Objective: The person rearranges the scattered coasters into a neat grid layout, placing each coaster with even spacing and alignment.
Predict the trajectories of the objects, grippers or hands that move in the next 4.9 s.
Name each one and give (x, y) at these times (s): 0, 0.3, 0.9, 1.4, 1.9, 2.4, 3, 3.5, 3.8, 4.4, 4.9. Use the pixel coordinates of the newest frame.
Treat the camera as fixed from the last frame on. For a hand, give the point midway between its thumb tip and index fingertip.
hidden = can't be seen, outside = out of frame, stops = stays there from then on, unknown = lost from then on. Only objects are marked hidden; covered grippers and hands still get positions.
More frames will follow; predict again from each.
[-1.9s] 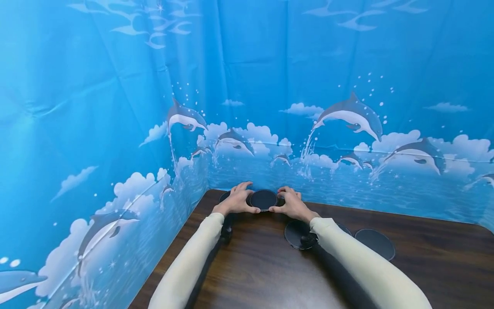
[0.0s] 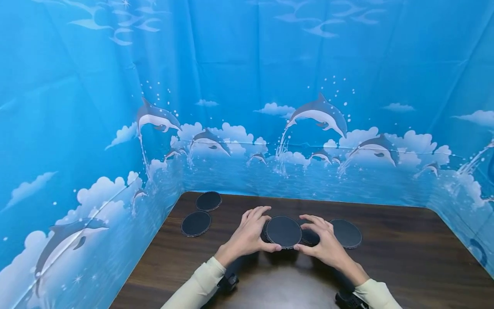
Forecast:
round black coaster: (283, 232) (289, 235) (290, 246) (279, 255) (277, 260) stops
left hand: (271, 234) (275, 237) (276, 250) (265, 260) (262, 263) (263, 262) (263, 262) (263, 262) (263, 261) (236, 242) (210, 235)
right hand: (290, 238) (296, 242) (297, 252) (287, 261) (284, 266) (283, 263) (282, 261) unknown

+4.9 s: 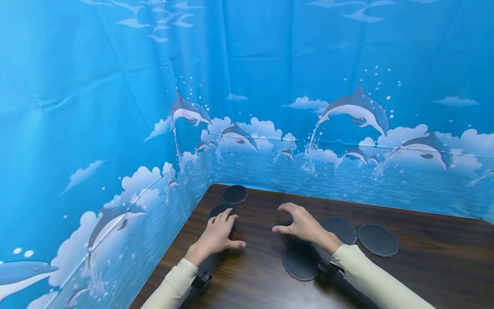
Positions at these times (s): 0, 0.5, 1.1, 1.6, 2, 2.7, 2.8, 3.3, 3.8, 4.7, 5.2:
round black coaster: (222, 215) (222, 215) (222, 215) (222, 215) (223, 215) (225, 215) (226, 216) (239, 210) (256, 208) (292, 215) (319, 227)
left hand: (236, 229) (220, 223) (211, 220) (213, 214) (214, 215) (215, 218) (216, 218) (229, 212) (244, 209) (278, 214) (305, 224)
right hand: (269, 218) (251, 215) (238, 217) (234, 215) (231, 215) (229, 217) (229, 217) (245, 212) (262, 212) (298, 221) (327, 234)

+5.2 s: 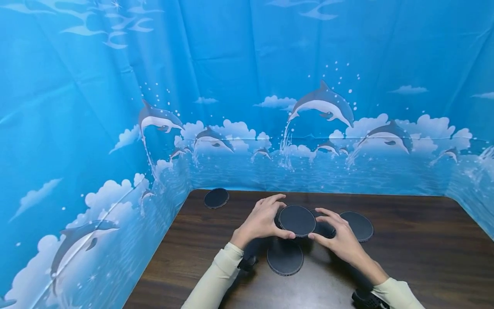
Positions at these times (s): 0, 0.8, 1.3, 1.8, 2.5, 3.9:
round black coaster: (296, 221) (322, 250) (326, 259) stops
left hand: (284, 220) (308, 250) (312, 258) (312, 258) (307, 253) (237, 208)
right hand: (304, 228) (331, 257) (334, 268) (333, 266) (333, 261) (285, 207)

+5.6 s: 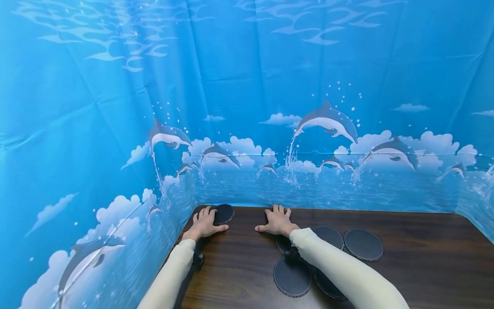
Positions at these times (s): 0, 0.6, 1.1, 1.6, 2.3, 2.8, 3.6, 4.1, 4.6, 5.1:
round black coaster: (222, 215) (222, 214) (220, 214) (222, 215) (227, 211) (243, 207) (283, 207) (306, 214) (329, 229) (352, 236)
right hand: (254, 219) (244, 219) (230, 218) (225, 217) (229, 217) (245, 212) (285, 213) (307, 220) (333, 234) (359, 244)

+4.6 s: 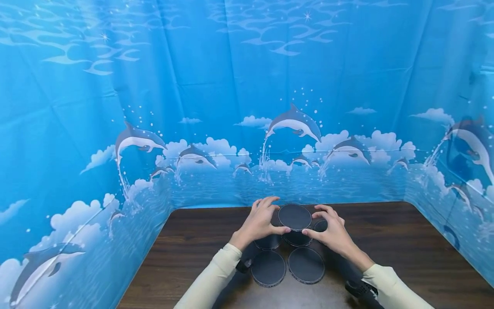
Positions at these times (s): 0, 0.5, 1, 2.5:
round black coaster: (295, 217) (316, 224) (328, 240) (341, 262)
left hand: (280, 220) (299, 228) (311, 244) (321, 267)
right hand: (301, 225) (323, 232) (336, 248) (347, 268)

